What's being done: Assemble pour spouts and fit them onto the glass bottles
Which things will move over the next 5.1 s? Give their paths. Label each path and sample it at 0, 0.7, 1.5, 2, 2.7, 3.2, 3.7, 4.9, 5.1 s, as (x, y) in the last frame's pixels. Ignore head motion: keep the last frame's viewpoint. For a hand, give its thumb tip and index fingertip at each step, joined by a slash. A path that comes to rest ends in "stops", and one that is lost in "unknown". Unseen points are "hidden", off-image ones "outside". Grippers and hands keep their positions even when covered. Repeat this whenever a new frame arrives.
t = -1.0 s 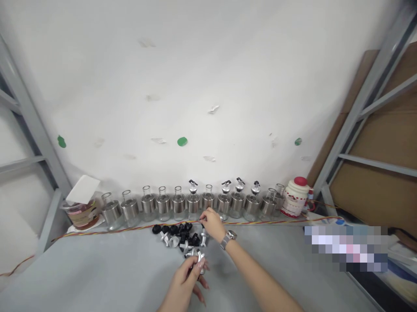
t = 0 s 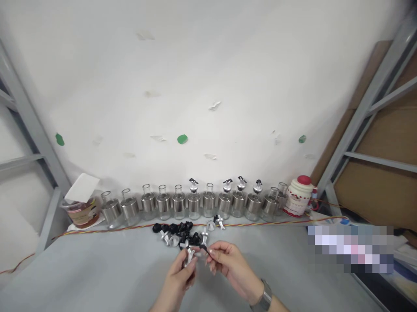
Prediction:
silver pour spout with black stopper: (190, 259) (193, 276) (195, 279) (196, 278) (193, 276) (190, 270) (187, 272) (189, 276) (195, 275)
black spout flip lid: (204, 249) (199, 270) (200, 275) (198, 275) (195, 264) (194, 260) hidden (192, 268) (197, 267)
left hand: (198, 257)/(199, 250) (206, 280)/(202, 246) (201, 285)/(204, 253) (200, 279)/(203, 252) (191, 252)/(204, 250) (189, 248)/(200, 250) (195, 251)/(200, 259) (190, 250)/(195, 247) (193, 250)/(198, 250)
right hand: (211, 251)/(211, 252) (207, 263)/(215, 262) (204, 268)/(209, 265) (204, 266)/(211, 269) (202, 260)/(204, 270) (214, 244)/(215, 263) (212, 246)/(213, 264) (209, 257)/(204, 258) (192, 281)/(190, 271)

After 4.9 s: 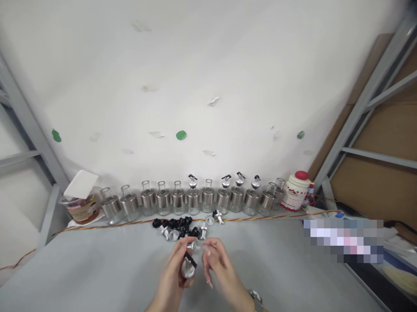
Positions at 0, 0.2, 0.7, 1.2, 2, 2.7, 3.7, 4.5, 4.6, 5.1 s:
silver pour spout with black stopper: (188, 268) (194, 267) (209, 182) (209, 178) (208, 179) (207, 180) (205, 181) (208, 183) stops
black spout flip lid: (192, 260) (196, 259) (214, 174) (211, 170) (210, 173) (208, 173) (207, 174) (208, 176) stops
left hand: (189, 243)/(195, 240) (192, 243)/(198, 243) (184, 236)/(194, 231) (184, 241)/(192, 231) (185, 240)/(195, 232) (187, 242)/(196, 235) (187, 244)/(197, 237) stops
right hand: (208, 249)/(203, 251) (192, 272)/(189, 263) (210, 180)/(210, 183) (208, 172)/(210, 172) (206, 174)/(207, 172) (205, 177)/(204, 174) (204, 176)/(206, 174) (206, 177)/(209, 177) (206, 177)/(209, 177) (212, 184)/(215, 175)

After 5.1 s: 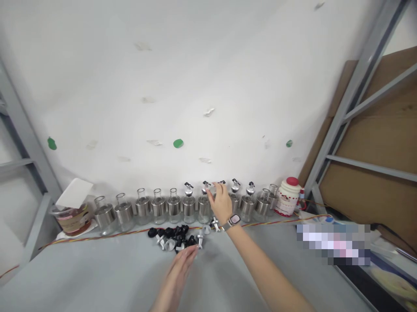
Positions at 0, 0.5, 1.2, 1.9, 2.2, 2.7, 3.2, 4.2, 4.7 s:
right hand: (208, 191)/(211, 183) (201, 196)/(204, 187) (204, 195)/(203, 188) (203, 194)/(201, 190) (204, 193)/(202, 190) (203, 193)/(201, 191) (208, 198)/(210, 188) (201, 190)/(204, 185) (199, 189)/(204, 184)

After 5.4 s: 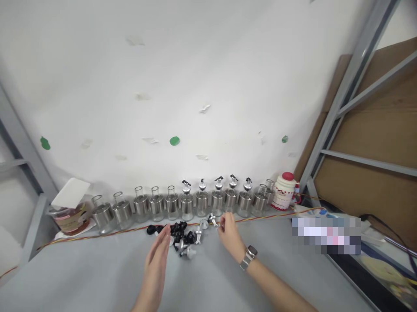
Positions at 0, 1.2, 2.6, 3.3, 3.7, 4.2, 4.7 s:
silver pour spout body: (213, 220) (203, 256) (180, 251) (194, 253) (193, 258) (194, 253) (193, 259)
left hand: (166, 239)/(168, 228) (197, 264)/(200, 243) (178, 238)/(181, 251) (192, 252)/(193, 258) (191, 251)/(196, 261) stops
right hand: (224, 227)/(218, 223) (201, 249)/(200, 246) (208, 240)/(203, 246) (201, 251)/(199, 244) (202, 256)/(198, 248) (202, 247)/(203, 256) (201, 257)/(203, 262)

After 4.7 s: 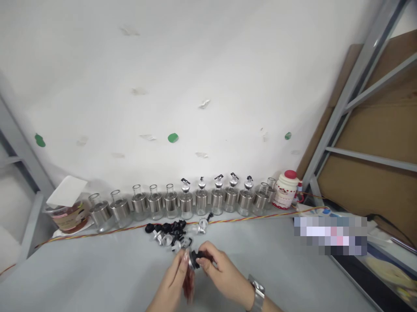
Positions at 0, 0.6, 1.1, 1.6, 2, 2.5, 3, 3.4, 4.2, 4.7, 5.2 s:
silver pour spout body: (191, 259) (193, 265) (195, 264) (199, 271) (195, 261) (199, 266) (197, 265) (198, 269) (195, 260) (194, 262) (187, 257)
black ribbed stopper: (199, 257) (199, 264) (201, 265) (203, 271) (201, 256) (202, 262) (201, 262) (201, 267) (201, 257) (200, 258) (186, 267)
left hand: (189, 253)/(193, 264) (193, 263)/(197, 269) (197, 271)/(194, 278) (199, 261)/(200, 278) (197, 267)/(197, 271) (198, 273)/(201, 275) (196, 258)/(197, 276) (197, 262)/(197, 280) (195, 253)/(198, 273) (192, 251)/(198, 261) (187, 243)/(193, 253)
right hand: (199, 258)/(201, 263) (201, 263)/(196, 269) (199, 249)/(197, 266) (204, 257)/(199, 273) (207, 246)/(208, 263) (203, 253)/(200, 266) (203, 261)/(203, 270) (200, 262)/(203, 275) (217, 231)/(216, 260) (211, 237)/(206, 246) (218, 218)/(210, 216)

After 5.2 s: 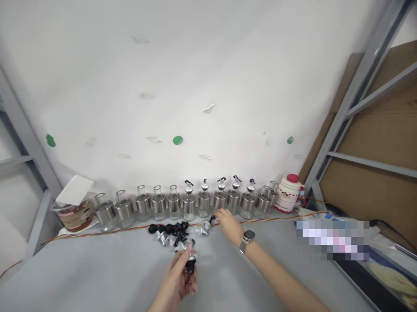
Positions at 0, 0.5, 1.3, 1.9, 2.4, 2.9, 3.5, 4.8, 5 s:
silver pour spout body: (191, 257) (191, 260) (201, 275) (196, 267) (192, 261) (192, 266) (188, 260) (194, 269) (194, 270)
black ribbed stopper: (190, 268) (189, 270) (194, 283) hidden hidden hidden (189, 270) hidden hidden
small black spout tip: hidden hidden (206, 254) (201, 270) (192, 255) (190, 253) (186, 246) hidden hidden
black spout flip lid: (212, 218) (212, 218) (212, 218) (212, 218) (212, 218) (213, 218) (203, 237) (198, 268) (198, 269)
left hand: (191, 244)/(196, 254) (189, 243)/(198, 261) (207, 273)/(208, 278) unknown
right hand: (221, 220)/(213, 218) (217, 218)/(210, 218) (204, 258)/(204, 255) (206, 270)/(196, 270) (214, 221)/(208, 219) (209, 217)/(210, 217) (206, 240)/(204, 247) (201, 263)/(203, 256) (201, 266)/(201, 259)

